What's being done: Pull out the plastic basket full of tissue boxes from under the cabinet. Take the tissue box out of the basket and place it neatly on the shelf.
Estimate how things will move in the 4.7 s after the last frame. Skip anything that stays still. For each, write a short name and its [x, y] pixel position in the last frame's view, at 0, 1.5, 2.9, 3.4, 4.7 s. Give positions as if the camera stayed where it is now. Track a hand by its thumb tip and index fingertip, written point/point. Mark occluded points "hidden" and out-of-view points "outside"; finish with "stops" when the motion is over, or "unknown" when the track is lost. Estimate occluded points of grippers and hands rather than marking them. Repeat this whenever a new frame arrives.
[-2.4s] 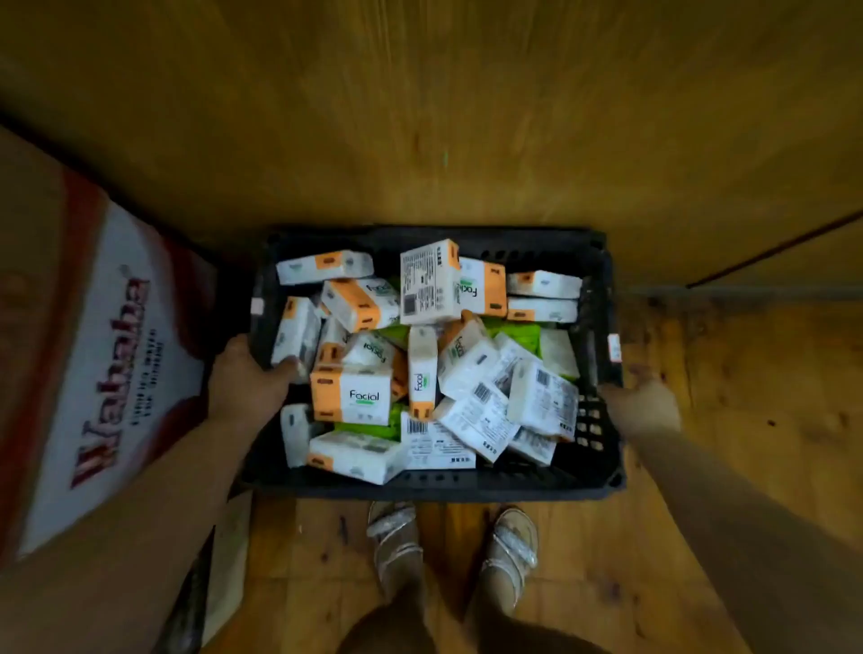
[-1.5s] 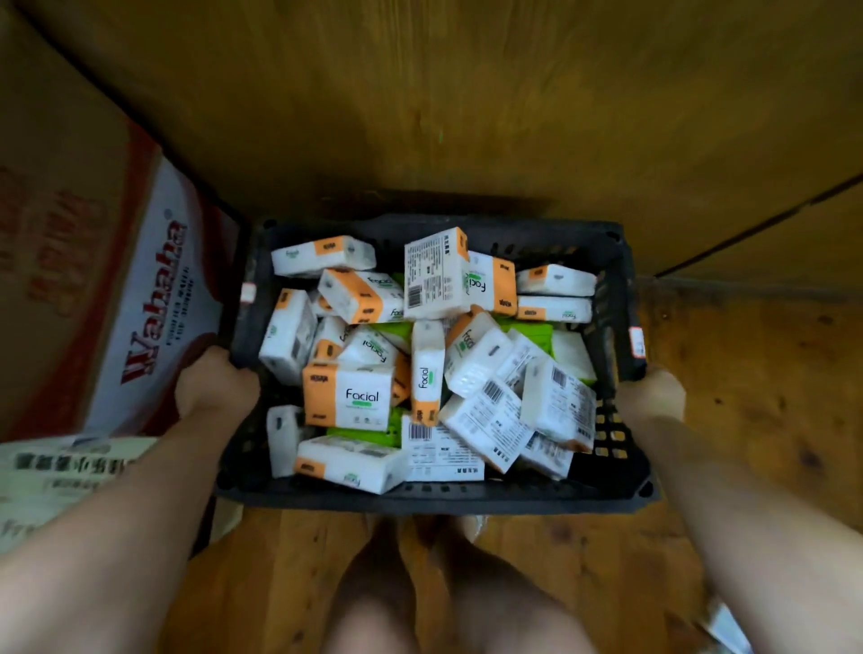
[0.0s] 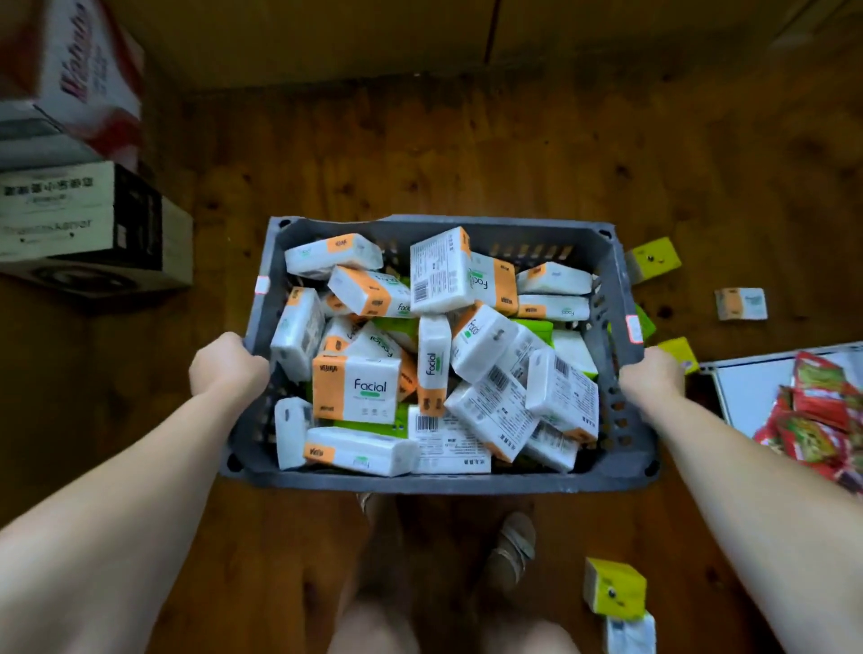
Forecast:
dark plastic basket: [440, 353] [466, 403] stops
orange and white tissue pack: [483, 341] [483, 341] outside hidden hidden
left hand: [250, 360]/[241, 351] [417, 440]/[407, 426] outside unknown
right hand: [634, 373]/[639, 370] [567, 425]/[574, 407] outside unknown

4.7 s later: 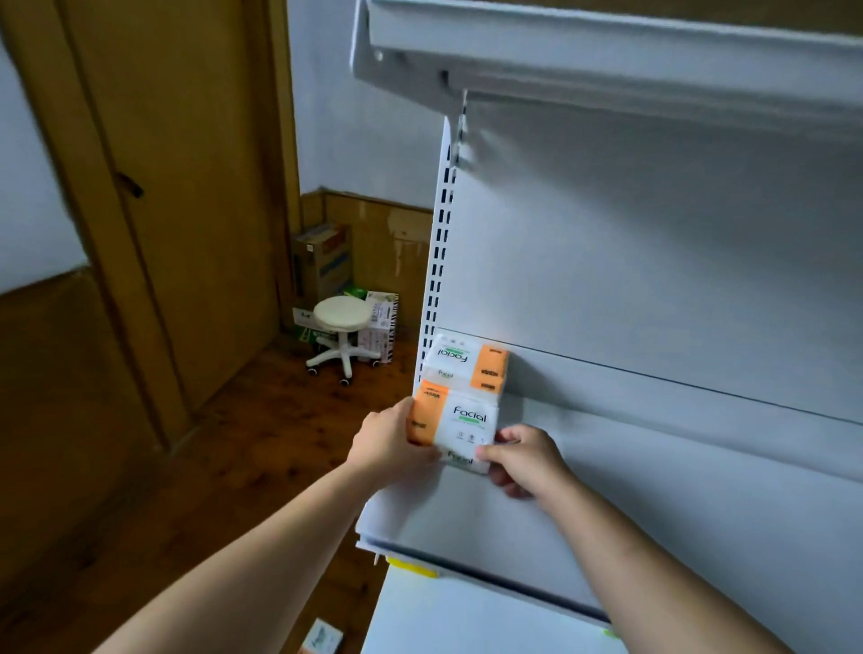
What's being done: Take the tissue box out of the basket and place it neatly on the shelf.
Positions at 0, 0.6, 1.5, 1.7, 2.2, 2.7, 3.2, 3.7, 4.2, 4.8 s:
orange and white tissue pack: [454, 422] [447, 447] stops
orange and white tissue pack: outside outside outside outside outside outside outside outside outside [454, 406]
left hand: [440, 449]/[419, 418] [410, 411]/[378, 379] unknown
right hand: [477, 456]/[484, 453] [517, 402]/[522, 421] outside unknown

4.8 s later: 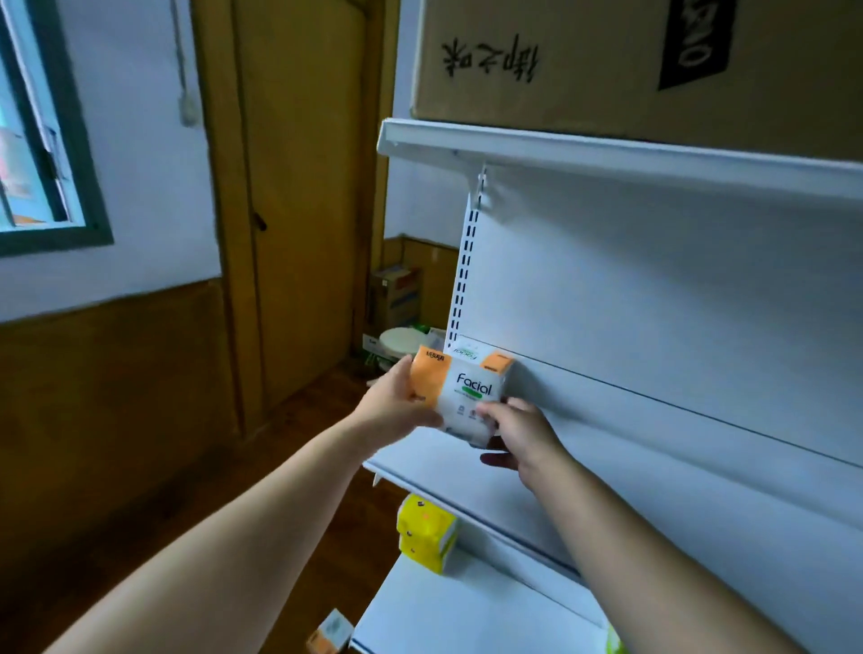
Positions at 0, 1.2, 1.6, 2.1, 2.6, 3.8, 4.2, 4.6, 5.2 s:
orange and white tissue pack: outside outside outside outside outside outside outside outside [342, 550]
left hand: [444, 421]/[425, 363] [439, 393]/[422, 355] [381, 387]/[370, 375] outside outside outside outside outside [309, 567]/[303, 520]
right hand: [476, 409]/[477, 409] [489, 378]/[496, 388] [421, 386]/[421, 383] [132, 610]/[126, 607] outside outside outside outside [380, 532]/[410, 509]

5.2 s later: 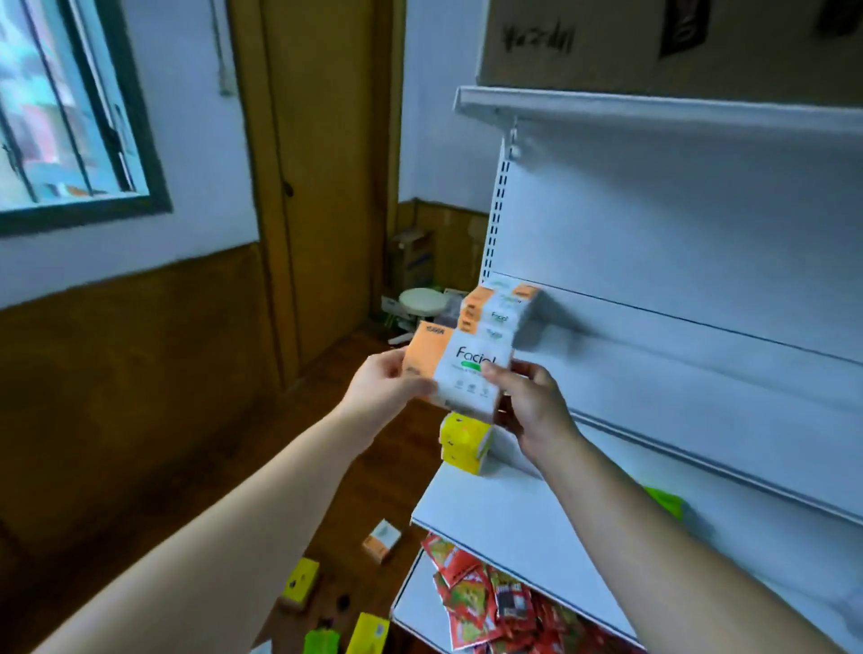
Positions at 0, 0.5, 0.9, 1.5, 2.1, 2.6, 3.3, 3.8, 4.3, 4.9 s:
orange and white tissue pack: [457, 368] [478, 343] stops
orange and white tissue pack: outside outside outside outside outside outside outside outside outside [488, 517]
left hand: [434, 383]/[429, 355] [469, 348]/[447, 318] [468, 339]/[451, 321] [382, 362]/[364, 353] outside outside outside outside [176, 632]/[176, 617] [451, 494]/[450, 487]
right hand: [473, 368]/[486, 363] [498, 354]/[502, 355] [500, 349]/[510, 348] [417, 356]/[420, 358] outside outside outside outside [250, 645]/[249, 607] [513, 544]/[517, 522]

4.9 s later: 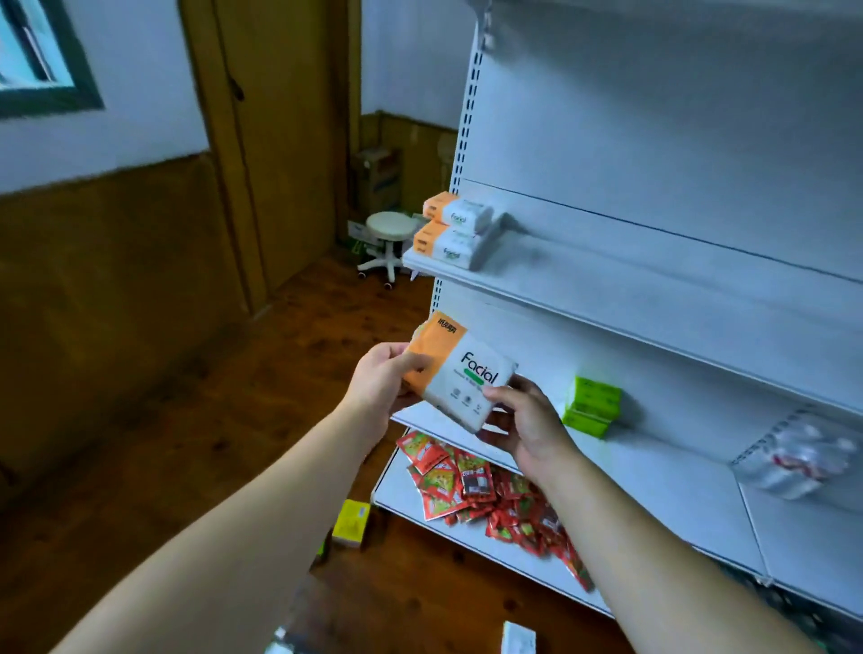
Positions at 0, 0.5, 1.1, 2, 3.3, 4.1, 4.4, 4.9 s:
orange and white tissue pack: [458, 371] [528, 277] [496, 172] [478, 198] stops
left hand: [427, 357]/[425, 353] [506, 269]/[493, 267] [477, 165]/[471, 173] [466, 177]/[447, 194] [399, 203]/[388, 216] outside outside outside
right hand: [479, 394]/[483, 377] [547, 290]/[555, 282] [515, 182]/[517, 179] [501, 197]/[501, 213] [472, 213]/[468, 209] outside outside outside

